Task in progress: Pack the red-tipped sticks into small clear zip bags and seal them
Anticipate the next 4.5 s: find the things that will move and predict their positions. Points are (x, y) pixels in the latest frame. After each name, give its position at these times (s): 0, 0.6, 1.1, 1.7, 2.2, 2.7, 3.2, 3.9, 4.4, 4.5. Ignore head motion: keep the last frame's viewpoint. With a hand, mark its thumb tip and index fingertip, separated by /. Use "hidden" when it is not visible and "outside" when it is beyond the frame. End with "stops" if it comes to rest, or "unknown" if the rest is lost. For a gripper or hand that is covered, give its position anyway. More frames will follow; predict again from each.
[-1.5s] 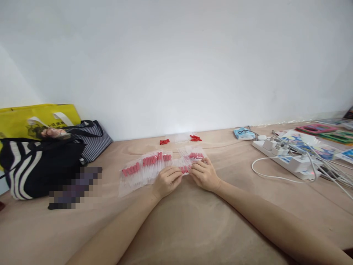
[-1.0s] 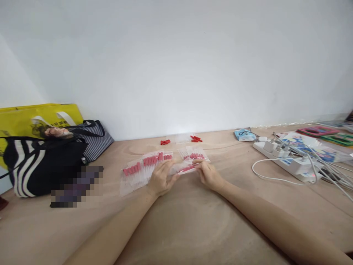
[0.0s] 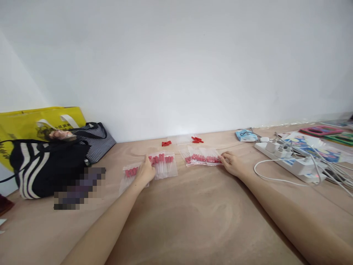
clear zip bag of red-tipped sticks: (148, 169) (189, 180) (184, 178) (184, 173) (184, 172) (182, 172) (184, 170) (189, 173) (211, 156) (213, 157)
left hand: (149, 167)/(146, 156) (190, 185)/(193, 180) (182, 188)/(188, 181) (176, 183)/(176, 186) (183, 184)/(185, 183) (184, 183)/(185, 184) (172, 179)/(174, 179) (163, 174)/(162, 165) (164, 178)/(164, 168) (165, 180)/(165, 171)
right hand: (219, 157)/(221, 163) (200, 181)/(196, 169) (196, 184)/(195, 186) (197, 179)/(199, 183) (195, 180)/(196, 182) (191, 181)/(191, 183) (198, 178)/(196, 180) (200, 171)/(207, 173) (217, 157)/(218, 154) (218, 159)/(217, 156)

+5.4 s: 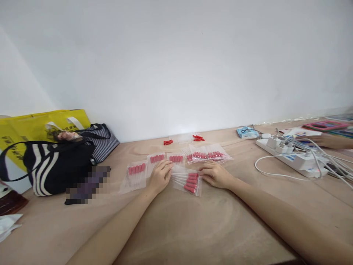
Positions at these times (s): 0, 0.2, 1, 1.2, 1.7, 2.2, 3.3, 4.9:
clear zip bag of red-tipped sticks: (186, 182) (187, 182) (185, 168) (185, 168) (185, 166) (184, 167) (181, 167) (195, 155)
left hand: (172, 173)/(177, 168) (185, 189)/(189, 181) (181, 183)/(184, 180) (178, 180)/(181, 180) (175, 177)/(178, 177) (185, 178)/(186, 177) (177, 177)/(182, 177) (173, 155)/(169, 153)
right hand: (202, 177)/(198, 177) (201, 175)/(199, 179) (196, 176)/(195, 177) (197, 177)/(195, 178) (200, 172)/(197, 174) (193, 175)/(193, 177) (195, 175)/(194, 177) (205, 158)/(203, 159)

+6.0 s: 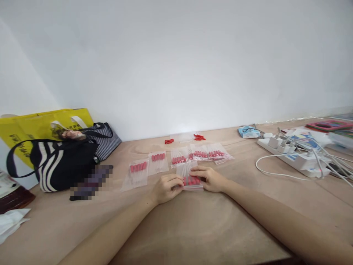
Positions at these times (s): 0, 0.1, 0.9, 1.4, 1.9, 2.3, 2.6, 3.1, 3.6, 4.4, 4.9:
clear zip bag of red-tipped sticks: (189, 175) (188, 175) (188, 179) (186, 178) (185, 177) (186, 179) (186, 176) (173, 166) (173, 156) stops
clear zip bag of red-tipped sticks: (159, 162) (159, 162) (159, 162) (159, 162) (159, 162) (159, 162) (159, 162) (159, 162) (156, 155) (152, 145) (184, 159)
left hand: (183, 186)/(184, 188) (182, 186)/(184, 188) (179, 193)/(181, 196) (180, 192)/(183, 196) (180, 193)/(182, 195) (178, 194)/(180, 198) (173, 184)/(174, 172) (169, 163)/(164, 157) (162, 154)/(160, 150) (148, 136)/(145, 138) (178, 152)/(176, 153)
right hand: (197, 182)/(189, 175) (197, 185)/(190, 179) (204, 188)/(206, 192) (189, 191)/(189, 193) (185, 191)/(188, 193) (202, 185)/(203, 189) (203, 184)/(204, 188) (201, 194)/(198, 193) (206, 187)/(202, 189) (207, 181)/(202, 180) (186, 164)/(187, 159)

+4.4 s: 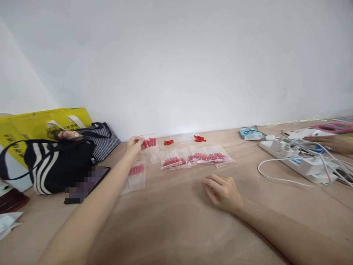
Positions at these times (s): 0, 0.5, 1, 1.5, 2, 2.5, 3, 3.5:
clear zip bag of red-tipped sticks: (150, 148) (183, 166) (188, 186) (187, 187) (187, 186) (187, 186) (187, 188) (185, 189)
left hand: (147, 137)/(144, 140) (177, 156)/(175, 156) (182, 195)/(187, 192) (188, 198)/(190, 200) (195, 197)/(194, 198) (189, 195)/(188, 197) (182, 196)/(175, 200) (182, 197)/(177, 199)
right hand: (208, 186)/(202, 185) (186, 167)/(186, 163) (204, 191)/(196, 188) (202, 197)/(205, 201) (201, 195)/(204, 199) (202, 194)/(203, 197) (202, 195)/(204, 199) (197, 198)/(201, 198)

